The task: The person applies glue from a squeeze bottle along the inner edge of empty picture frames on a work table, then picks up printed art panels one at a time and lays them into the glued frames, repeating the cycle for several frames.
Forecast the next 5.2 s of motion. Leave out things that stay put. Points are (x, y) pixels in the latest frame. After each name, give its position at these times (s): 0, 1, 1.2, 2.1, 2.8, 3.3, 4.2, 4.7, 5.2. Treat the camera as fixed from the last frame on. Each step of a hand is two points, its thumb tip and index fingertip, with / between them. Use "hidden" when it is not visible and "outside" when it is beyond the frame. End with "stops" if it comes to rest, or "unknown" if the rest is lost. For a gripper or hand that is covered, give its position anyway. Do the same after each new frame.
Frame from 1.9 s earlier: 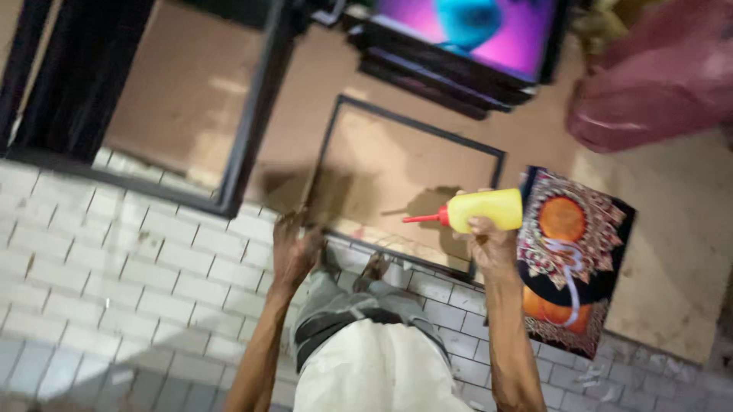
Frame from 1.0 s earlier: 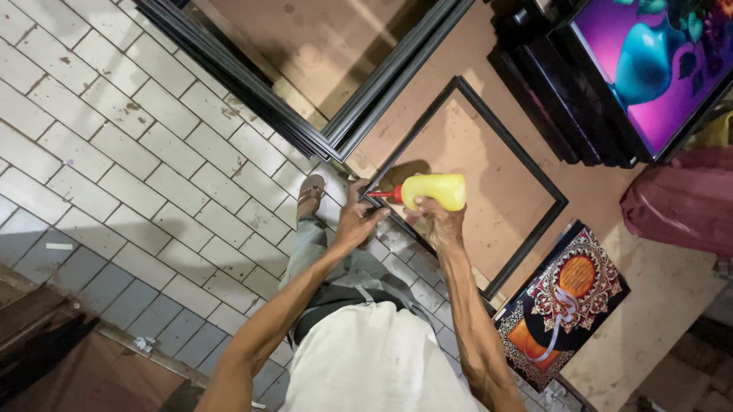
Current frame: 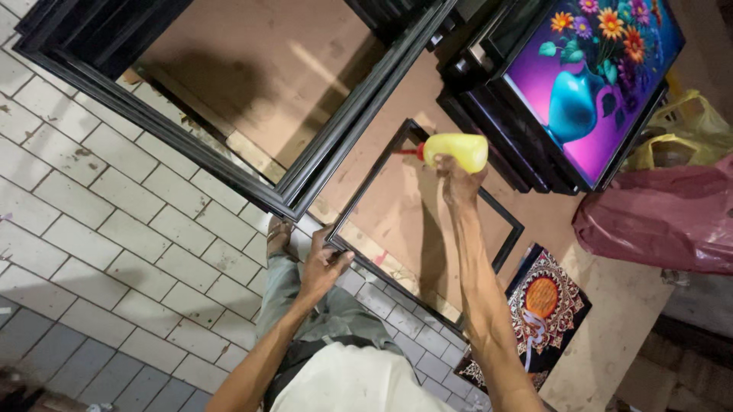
yellow glue squeeze bottle with red nozzle: (454, 152) (528, 226) (554, 245) (476, 322) (476, 336) (494, 286) (444, 269) (450, 290) (503, 343)
left hand: (351, 254)/(330, 227) (336, 246)/(336, 242) (336, 243)/(334, 249) (331, 248)/(326, 236) (332, 252)/(329, 243) (332, 251)/(329, 242) (345, 247)/(343, 240) (339, 249)/(339, 244) (331, 249)/(327, 242)
right hand: (444, 154)/(448, 145) (511, 217)/(527, 209) (541, 236)/(553, 232) (461, 317)/(480, 302) (465, 333)/(481, 318) (479, 281)/(501, 262) (432, 282)/(433, 261) (437, 295)/(447, 276) (489, 347)/(496, 335)

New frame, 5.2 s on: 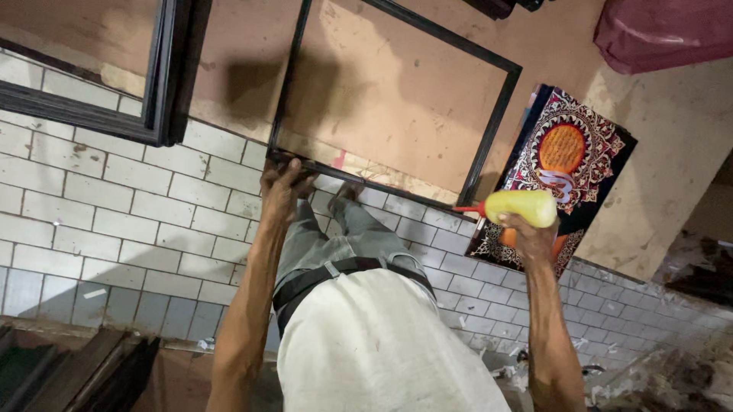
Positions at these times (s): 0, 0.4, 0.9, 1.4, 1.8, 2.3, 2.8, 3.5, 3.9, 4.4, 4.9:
yellow glue squeeze bottle with red nozzle: (518, 208) (457, 179) (365, 144) (540, 158) (557, 58) (554, 72) stops
black rectangular picture frame: (392, 97) (393, 94) (395, 101) (390, 108) (370, 127) (372, 126) (376, 125) (366, 119) (363, 120) (369, 121) (370, 121)
left hand: (298, 162)/(293, 156) (304, 158)/(302, 154) (262, 151)/(314, 150) (291, 176)/(292, 169) (269, 192)/(269, 185) (274, 192)/(272, 186) (282, 190)/(281, 180) (263, 177)/(260, 171) (263, 165)/(265, 166) (267, 170)/(264, 168) (285, 177)/(279, 174)
right hand: (504, 216)/(511, 202) (447, 188)/(454, 174) (354, 158)/(362, 131) (541, 150)/(528, 142) (568, 42)/(554, 25) (439, 171)/(440, 160) (404, 196)/(401, 191) (659, 257)/(669, 259) (607, 265)/(591, 264) (454, 236)/(452, 202) (362, 217)/(344, 189)

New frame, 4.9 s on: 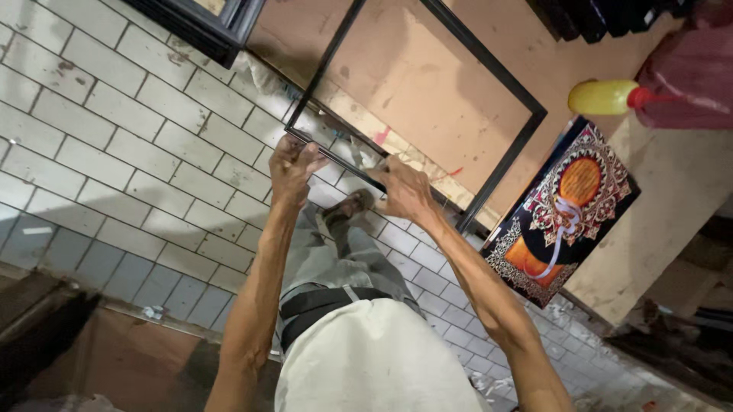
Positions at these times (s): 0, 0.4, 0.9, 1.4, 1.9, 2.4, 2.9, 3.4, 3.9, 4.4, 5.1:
black rectangular picture frame: (415, 109) (423, 109) (416, 119) (383, 116) (388, 115) (411, 119) (422, 120) (419, 122) (392, 114) (411, 114) (417, 107)
left hand: (315, 142)/(308, 138) (315, 151)/(311, 142) (303, 148)/(297, 142) (279, 138)/(283, 131) (297, 132)/(289, 137) (295, 147)/(295, 142) (309, 157)/(307, 152) (304, 155)/(303, 152) (290, 141)/(291, 144) (306, 135)/(307, 135) (304, 129)/(282, 109)
right hand: (379, 204)/(368, 171) (398, 216)/(383, 190) (627, 301)/(660, 270) (575, 323)/(608, 302) (534, 316)/(575, 293) (468, 276)/(478, 242) (425, 260)/(434, 230) (544, 268)/(536, 228) (568, 305)/(579, 294) (551, 296)/(555, 280) (462, 263)/(464, 252)

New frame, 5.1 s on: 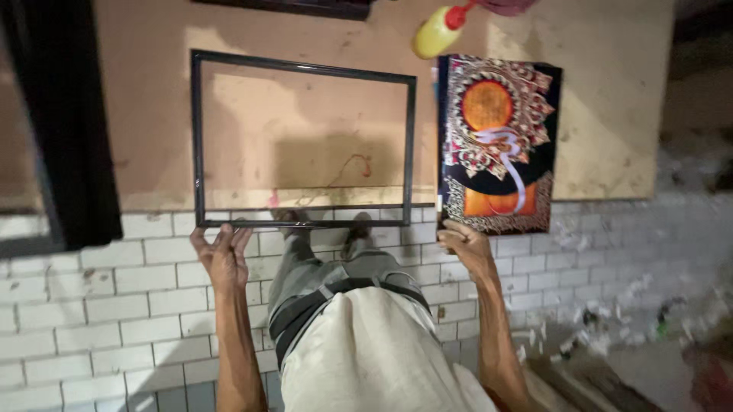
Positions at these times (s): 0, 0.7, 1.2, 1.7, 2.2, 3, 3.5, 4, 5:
black rectangular picture frame: (304, 144) (305, 129) stops
ornate orange and black calligraphy art panel: (498, 143) (498, 143) (489, 148) (489, 143) (506, 146) (381, 139) (303, 150) (309, 138) (312, 130)
left hand: (229, 226)/(206, 222) (382, 230)/(378, 218) (475, 201)/(475, 177) (484, 196)/(477, 175) (484, 193)/(481, 170) (268, 176)/(247, 167) (211, 151)/(188, 124) (228, 128)/(205, 104) (239, 187)/(216, 143)
right hand: (448, 236)/(448, 222) (530, 138)/(534, 127) (544, 62)/(557, 69) (555, 56)/(576, 59) (568, 47)/(563, 41) (508, 181)/(512, 169) (394, 229)/(419, 190) (391, 219)/(416, 181) (403, 136)/(420, 88)

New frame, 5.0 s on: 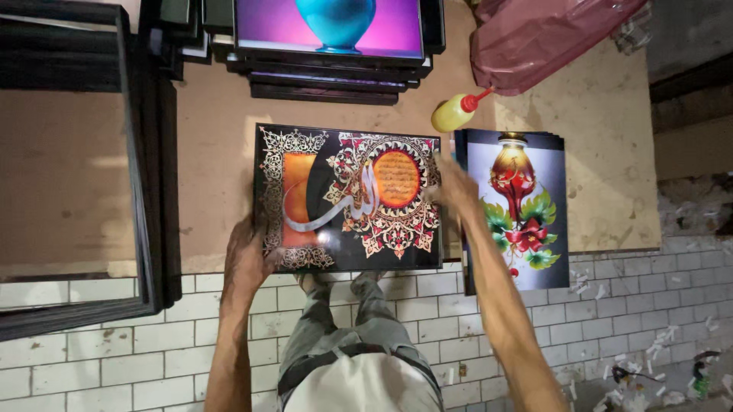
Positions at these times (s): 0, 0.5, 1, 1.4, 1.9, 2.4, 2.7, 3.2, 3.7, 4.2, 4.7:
yellow glue squeeze bottle with red nozzle: (455, 112) (455, 112) (455, 112) (455, 112) (455, 112) (455, 112) (455, 112) (455, 112) (455, 112) (453, 111) (473, 117)
black rectangular picture frame: (347, 200) (347, 200) (350, 201) (357, 186) outside outside outside stops
ornate orange and black calligraphy art panel: (347, 198) (349, 194) (352, 197) (358, 181) outside outside outside stops
black rectangular picture frame: (40, 166) (40, 166) (40, 166) (40, 166) (40, 166) (40, 166) (40, 166) (4, 157) outside (278, 194) (328, 231)
left hand: (280, 250)/(263, 212) (271, 252)/(264, 223) (281, 227)/(260, 220) (238, 228)/(232, 212) outside outside (220, 56)/(158, 18) (142, 214)/(143, 211) (112, 259)/(124, 259) (272, 350)/(280, 329) (294, 319)/(298, 308)
right hand: (424, 199)/(438, 157) (420, 199)/(440, 162) (427, 232)/(430, 228) (472, 217)/(475, 197) outside (443, 3)/(436, 3) (457, 63)/(457, 50) (429, 188)/(433, 175) (443, 185)/(437, 178) (443, 111)/(467, 83) (451, 125)/(460, 101)

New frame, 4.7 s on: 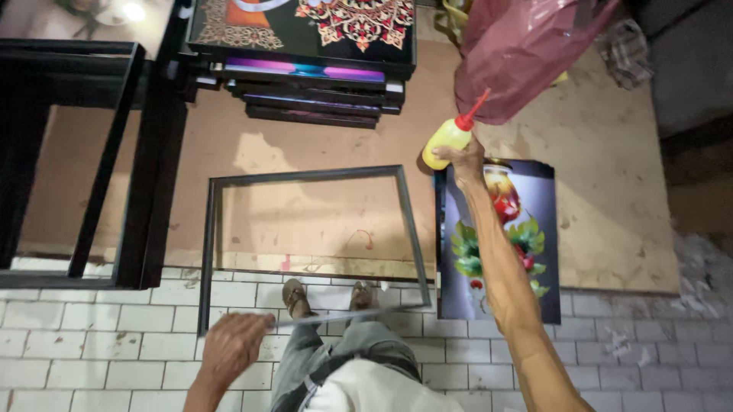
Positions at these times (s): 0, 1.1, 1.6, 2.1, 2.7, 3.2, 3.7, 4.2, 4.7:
yellow glue squeeze bottle with red nozzle: (448, 142) (355, 277) (464, 182) (250, 225) (246, 242) (254, 219) (263, 149) (256, 155) (395, 157)
black rectangular picture frame: (312, 246) (301, 231) (319, 218) (310, 215) (312, 218) (313, 223) (322, 217) (320, 218) (316, 214)
left hand: (263, 327)/(269, 316) (352, 297)/(344, 255) (236, 265)/(226, 256) (267, 273)/(243, 258) (272, 277)/(251, 260) (272, 281)/(254, 263) (285, 284)/(272, 276) (278, 287)/(272, 283) (257, 290)/(255, 284)
right hand: (434, 151)/(444, 130) (373, 265)/(357, 256) (458, 202)/(472, 174) (274, 233)/(272, 207) (269, 250)/(270, 225) (278, 221)/(280, 203) (286, 154)/(286, 144) (273, 164)/(280, 138) (399, 164)/(412, 149)

